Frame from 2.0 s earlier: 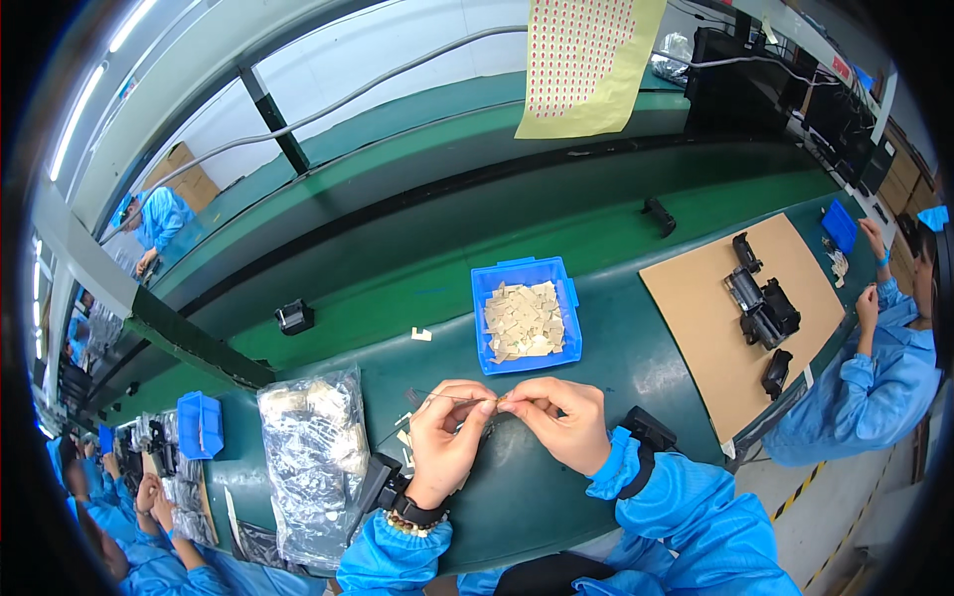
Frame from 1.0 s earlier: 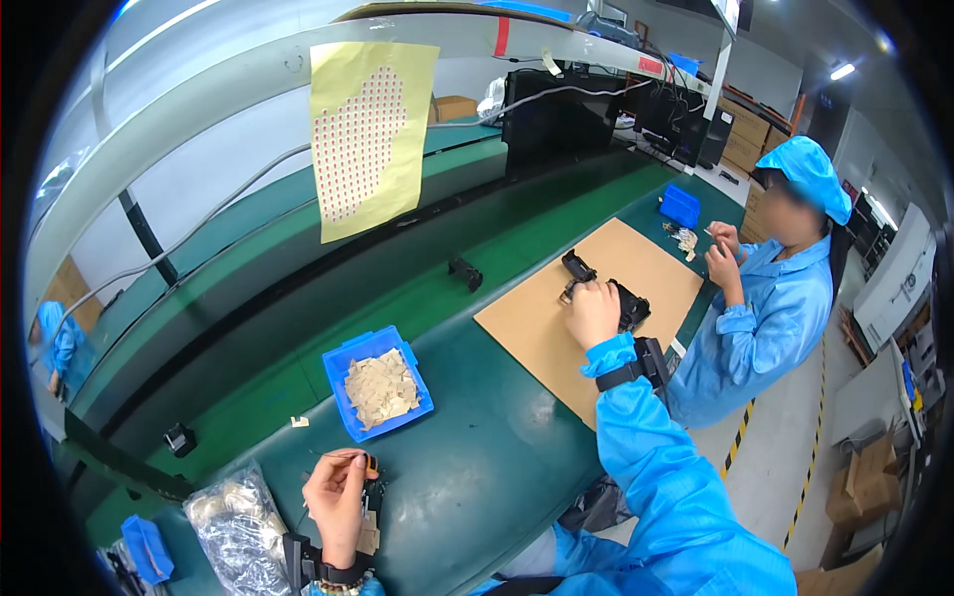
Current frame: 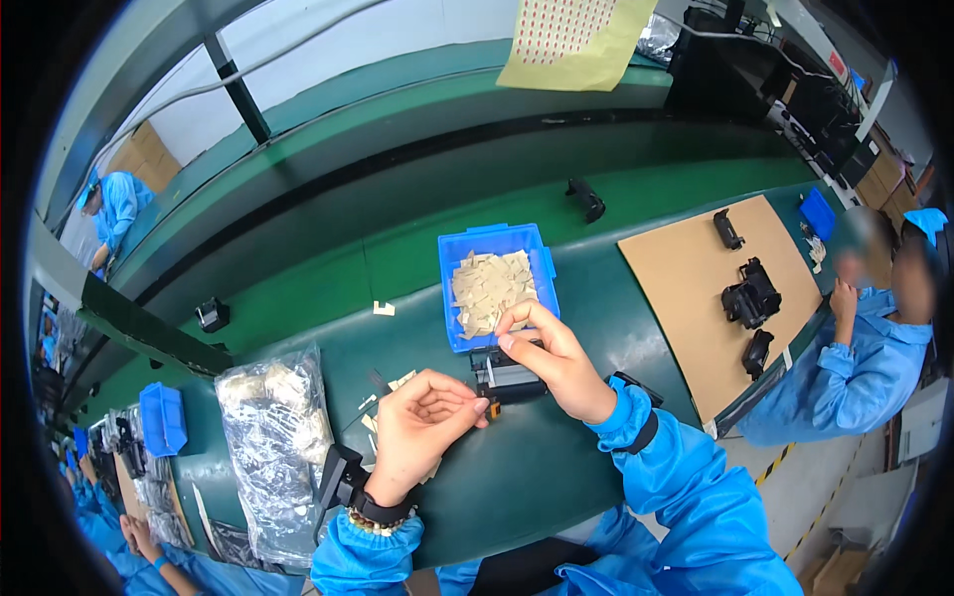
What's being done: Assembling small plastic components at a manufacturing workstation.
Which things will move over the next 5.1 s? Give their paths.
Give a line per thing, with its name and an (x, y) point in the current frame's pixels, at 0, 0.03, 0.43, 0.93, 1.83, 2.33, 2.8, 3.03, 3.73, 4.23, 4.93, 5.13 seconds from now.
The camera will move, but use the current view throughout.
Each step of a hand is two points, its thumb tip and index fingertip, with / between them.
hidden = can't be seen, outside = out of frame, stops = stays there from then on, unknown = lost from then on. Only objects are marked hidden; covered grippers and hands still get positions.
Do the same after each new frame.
black plastic housing: (510, 374) (511, 374) (513, 377) (481, 355) (483, 355) (481, 357) stops
flex antenna strip with thin wire: (490, 402) (491, 402) (494, 407) (466, 386) (469, 359) stops
left hand: (479, 404)/(471, 394) (480, 404)/(471, 394) (484, 398)/(466, 365) (465, 393)/(453, 359) stops
right hand: (504, 343)/(500, 335) (505, 343)/(500, 336) (505, 352)/(500, 339) (495, 412)/(489, 369) (504, 374)/(510, 369) (497, 382)/(502, 378) (495, 386)/(498, 381) (497, 383)/(501, 379) (498, 384)/(508, 387) (497, 386)/(508, 387) (500, 380)/(505, 377) (502, 377)/(507, 374)

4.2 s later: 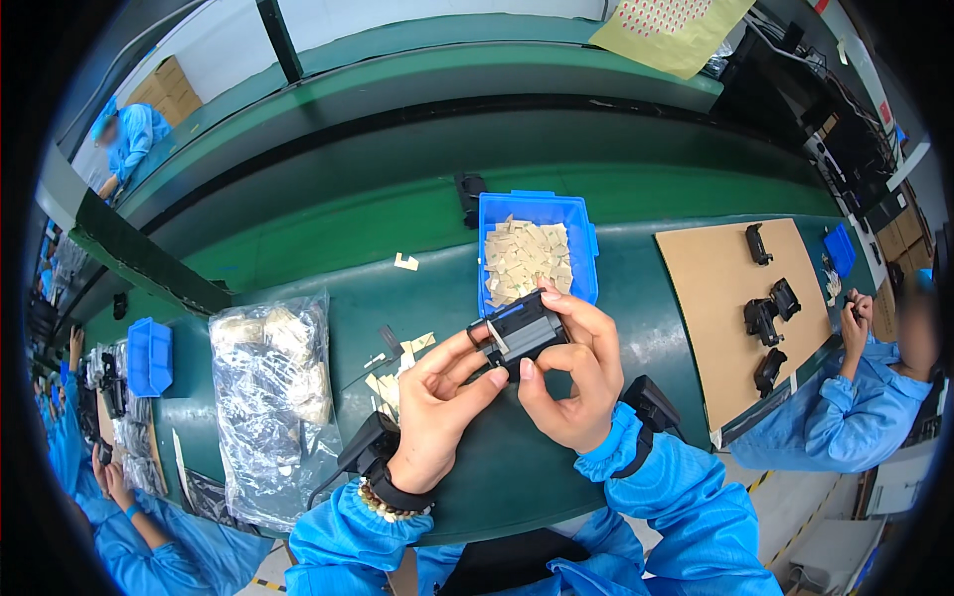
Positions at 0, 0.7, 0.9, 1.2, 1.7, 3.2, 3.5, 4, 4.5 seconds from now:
black plastic housing: (519, 332) (515, 331) (514, 330) (512, 328) (510, 329) (497, 335) (490, 330) (489, 334) (508, 313)
flex antenna strip with thin wire: (496, 338) (494, 336) (494, 335) (493, 334) (491, 336) (491, 315) (480, 337) (480, 337) (485, 330)
left hand: (500, 376)/(491, 325) (499, 373)/(487, 326) (499, 375)/(485, 325) (498, 373)/(485, 325) (498, 373)/(483, 327) (457, 337)/(450, 292) (462, 358)/(454, 346) (457, 348)/(444, 334) (460, 336)/(458, 331)
right hand: (525, 361)/(537, 364) (529, 356)/(535, 353) (532, 353)/(538, 350) (528, 351)/(540, 350) (532, 353)/(541, 355) (504, 375)/(509, 295) (498, 373)/(510, 297) (492, 375)/(510, 298) (514, 351)/(540, 282)

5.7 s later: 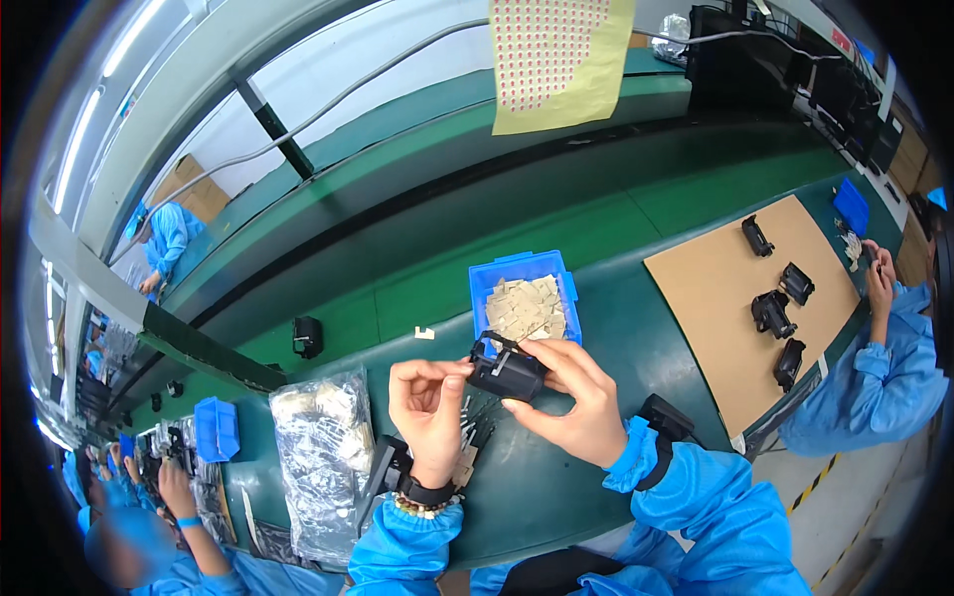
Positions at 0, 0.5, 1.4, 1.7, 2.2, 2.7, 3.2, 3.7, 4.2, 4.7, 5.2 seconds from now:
black plastic housing: (507, 370) (492, 374) (473, 393) (487, 392) (503, 393) (526, 394) (460, 287) (295, 336) stops
flex antenna strip with thin wire: (501, 362) (499, 364) (475, 386) (501, 385) (513, 388) (515, 390) (440, 283) (399, 280) hidden hidden hidden
left hand: (465, 375)/(434, 367) (465, 385)/(463, 349) (471, 392)/(462, 360) (493, 393)/(478, 362) (500, 401)/(485, 376) (512, 414)/(501, 372) (439, 317)/(423, 253) (391, 309)/(376, 274) (469, 468)/(464, 456) (461, 457)/(458, 451) (472, 391)/(475, 387)

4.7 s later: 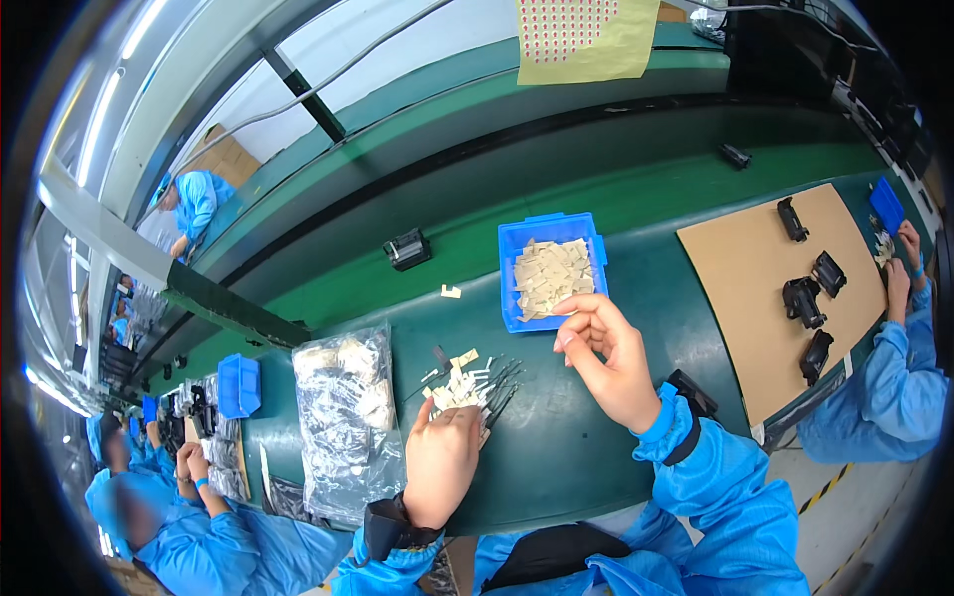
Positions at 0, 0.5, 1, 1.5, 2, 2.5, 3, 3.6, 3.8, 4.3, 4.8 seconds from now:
black plastic housing: (799, 299) (799, 299) (799, 299) (799, 299) (799, 299) (799, 299) (799, 299) (782, 227) (668, 233) (540, 319) (535, 340)
flex antenna strip with thin wire: hidden (507, 355) (505, 382) (500, 375) (506, 360) (511, 355) (524, 366) (530, 370) (532, 372) (523, 362) (515, 373)
left hand: (478, 420)/(476, 414) (493, 351)/(496, 346) (517, 366)/(512, 358) (518, 366)/(517, 359) (520, 361)/(516, 352) (516, 351)/(517, 347) (520, 362)/(519, 358) (526, 367)/(523, 359) (527, 369)/(524, 361) (520, 372)/(511, 364) (515, 369)/(492, 318)
right hand: (567, 339)/(559, 312) (565, 333)/(542, 317) (539, 376)/(531, 351) (533, 373)/(533, 361) (538, 362)/(537, 353) (579, 311)/(583, 303) (707, 283)/(715, 265) (788, 263)/(788, 254) (681, 277)/(670, 240) (545, 355)/(540, 334) (543, 376)/(538, 347)

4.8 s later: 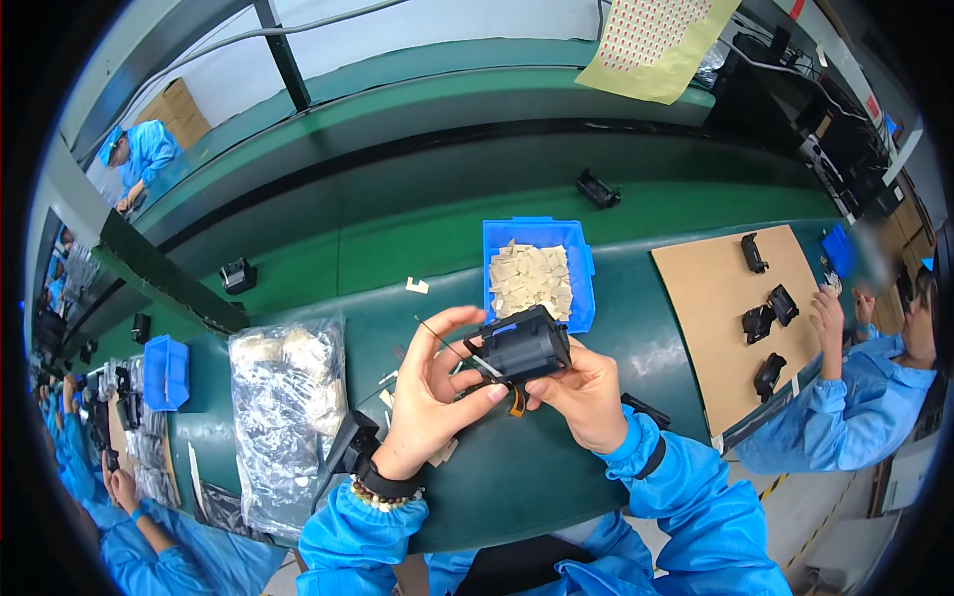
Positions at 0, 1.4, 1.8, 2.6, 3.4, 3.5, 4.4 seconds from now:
flex antenna strip with thin wire: (501, 380) hidden hidden (491, 358) (486, 347) stops
right hand: (526, 384)/(521, 353) (526, 375)/(540, 365) (531, 372)/(545, 368) (525, 370)/(541, 363) (525, 357)/(532, 348) stops

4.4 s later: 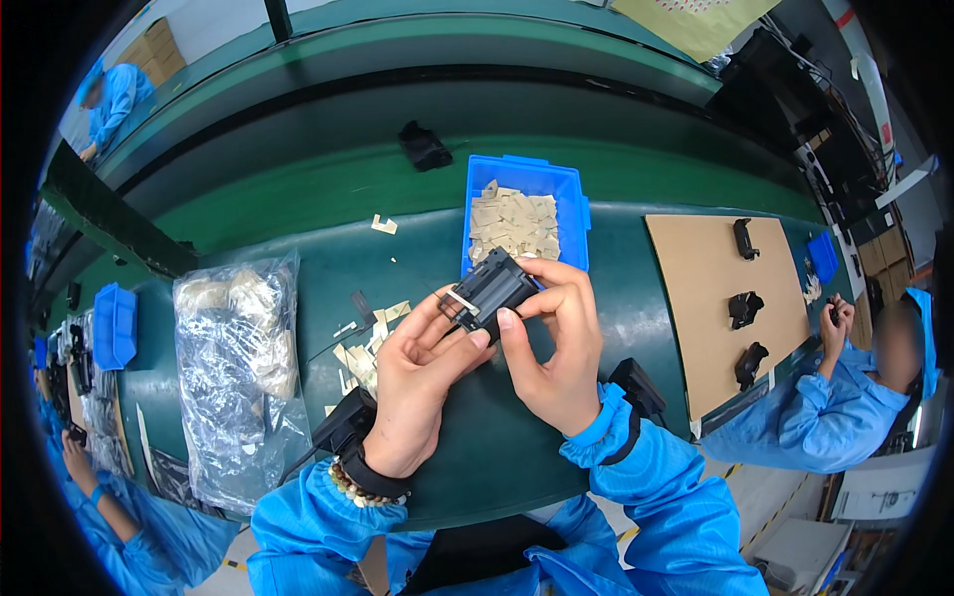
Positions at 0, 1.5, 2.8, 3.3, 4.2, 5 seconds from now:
black plastic housing: (489, 294) (476, 290) (467, 293) (554, 222) (512, 278) (481, 301)
flex antenna strip with thin wire: (464, 302) (455, 266) (454, 305) (547, 238) (498, 264) (459, 284)
left hand: (483, 335)/(468, 289) (444, 306)/(438, 255) (434, 320)/(422, 311) (458, 266)/(456, 243) (462, 284)/(457, 217) (448, 295)/(443, 247)
right hand: (504, 315)/(522, 306) (501, 328)/(519, 244) (482, 338)/(517, 269) (557, 269)/(595, 216) (515, 332)/(560, 259) (499, 342)/(527, 277)

